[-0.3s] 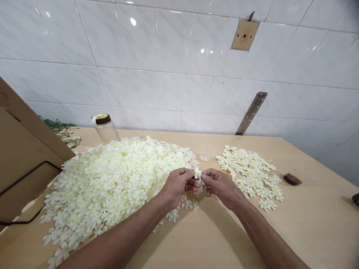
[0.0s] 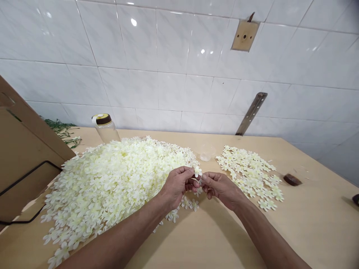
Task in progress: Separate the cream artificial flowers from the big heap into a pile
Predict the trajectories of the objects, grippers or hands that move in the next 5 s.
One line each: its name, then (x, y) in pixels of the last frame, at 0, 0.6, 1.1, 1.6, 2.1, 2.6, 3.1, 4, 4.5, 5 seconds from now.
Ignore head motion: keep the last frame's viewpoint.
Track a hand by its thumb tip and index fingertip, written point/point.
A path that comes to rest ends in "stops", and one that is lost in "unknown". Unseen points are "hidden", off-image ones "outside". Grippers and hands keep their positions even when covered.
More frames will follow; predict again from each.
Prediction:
cream artificial flower: (197, 172) (194, 165) (193, 165) (194, 166) (193, 165) (192, 166) (192, 166) (193, 171) (192, 183) (188, 183)
left hand: (198, 170)/(196, 175) (192, 165)/(191, 169) (192, 164)/(189, 169) (192, 164)/(190, 170) (190, 163)/(190, 170) (191, 164)/(190, 171) (190, 163)/(190, 170) (193, 168)/(192, 173) (192, 177)/(191, 185) (188, 177)/(186, 183)
right hand: (201, 177)/(202, 186) (202, 180)/(205, 188) (203, 174)/(206, 187) (201, 175)/(198, 181) (205, 173)/(203, 177) (204, 159)/(204, 157) (203, 159)/(208, 165) (195, 170)/(195, 178) (193, 179)/(194, 193) (185, 183)/(188, 192)

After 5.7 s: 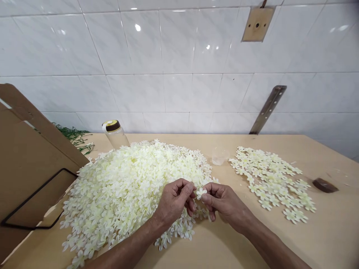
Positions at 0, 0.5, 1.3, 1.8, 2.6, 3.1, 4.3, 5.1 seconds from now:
cream artificial flower: (200, 193) (201, 191) (199, 188) (197, 191) (198, 186) (198, 191) (199, 193) (201, 188)
left hand: (196, 185)/(196, 193) (197, 187)/(197, 196) (199, 190)/(196, 191) (196, 187)/(194, 191) (194, 183)/(192, 187) (201, 190)/(198, 195) (199, 187)/(198, 197) (198, 188)/(199, 195)
right hand: (201, 196)/(203, 202) (203, 191)/(206, 202) (202, 190)/(200, 194) (203, 192)/(201, 189) (206, 188)/(203, 180) (200, 193)/(197, 189) (202, 189)/(198, 194) (214, 177)/(213, 187)

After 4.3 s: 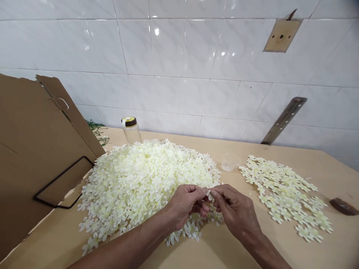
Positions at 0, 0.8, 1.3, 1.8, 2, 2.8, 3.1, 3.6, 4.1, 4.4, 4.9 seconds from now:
left hand: (212, 188)/(208, 198) (209, 190)/(208, 197) (210, 191)/(209, 198) (209, 188)/(208, 196) (209, 189)/(208, 195) (211, 189)/(210, 200) (213, 189)/(211, 200) (212, 190)/(210, 199) (218, 196)/(211, 200) stops
right hand: (213, 191)/(208, 196) (226, 181)/(224, 191) (227, 181)/(221, 188) (220, 189)/(216, 180) (216, 193)/(211, 185) (213, 195)/(209, 196) (216, 194)/(210, 194) (216, 194)/(213, 200) (215, 193)/(213, 200) (213, 193)/(211, 197) (215, 190)/(216, 203)

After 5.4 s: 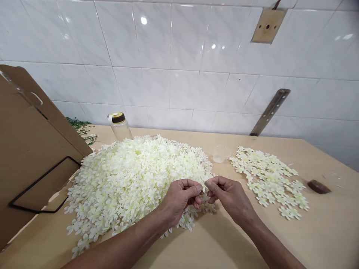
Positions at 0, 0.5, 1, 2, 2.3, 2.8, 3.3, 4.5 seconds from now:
cream artificial flower: (205, 188) (204, 183) (205, 182) (199, 177) (199, 178) (199, 176) (197, 176) (194, 174)
left hand: (205, 187)/(203, 191) (203, 184)/(200, 187) (204, 185)/(201, 188) (197, 180)/(195, 183) (197, 180)/(195, 184) (197, 178)/(194, 181) (196, 175)/(194, 177) (193, 172)/(190, 174)
right hand: (206, 182)/(208, 191) (218, 178)/(217, 182) (212, 187)/(209, 178) (208, 163)/(208, 161) (210, 167)/(210, 165) (208, 164)/(209, 170) (200, 173)/(200, 173) (196, 176)/(197, 181)

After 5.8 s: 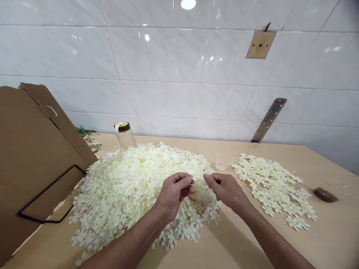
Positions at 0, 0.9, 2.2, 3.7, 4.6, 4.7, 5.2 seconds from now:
cream artificial flower: (199, 181) (202, 183) (199, 186) (198, 185) (196, 186) (196, 185) (191, 179)
left hand: (194, 178)/(192, 179) (202, 186)/(201, 189) (200, 182)/(198, 187) (196, 178)/(195, 187) (196, 181)/(194, 179) (194, 181)/(193, 178) (190, 178)/(189, 175)
right hand: (205, 175)/(216, 190) (204, 180)/(203, 191) (198, 186)/(201, 192) (195, 189)/(201, 198) (197, 190)/(199, 196) (199, 189)/(199, 196) (202, 182)/(204, 192)

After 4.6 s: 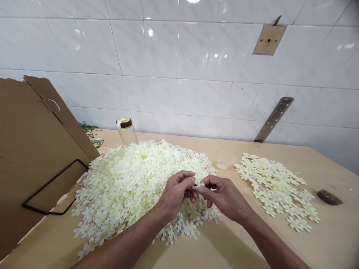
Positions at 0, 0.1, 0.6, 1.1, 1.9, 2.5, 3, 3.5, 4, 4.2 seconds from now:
cream artificial flower: (197, 184) (197, 182) (193, 177) (198, 180) (200, 183) (199, 184) (198, 183) stops
left hand: (197, 179)/(196, 177) (196, 178)/(194, 176) (191, 175)/(191, 172) (202, 182)/(199, 178) (202, 180)/(198, 186) (201, 180)/(199, 186) (198, 176)/(196, 184) (195, 172)/(192, 181) (198, 176)/(196, 181) (198, 177)/(196, 182)
right hand: (198, 188)/(200, 194) (200, 187)/(200, 194) (204, 180)/(205, 190) (201, 181)/(197, 191) (202, 181)/(206, 190) (198, 184)/(207, 195) (201, 185)/(204, 195) (208, 175)/(206, 184) (199, 181)/(196, 188) (198, 182)/(198, 191)

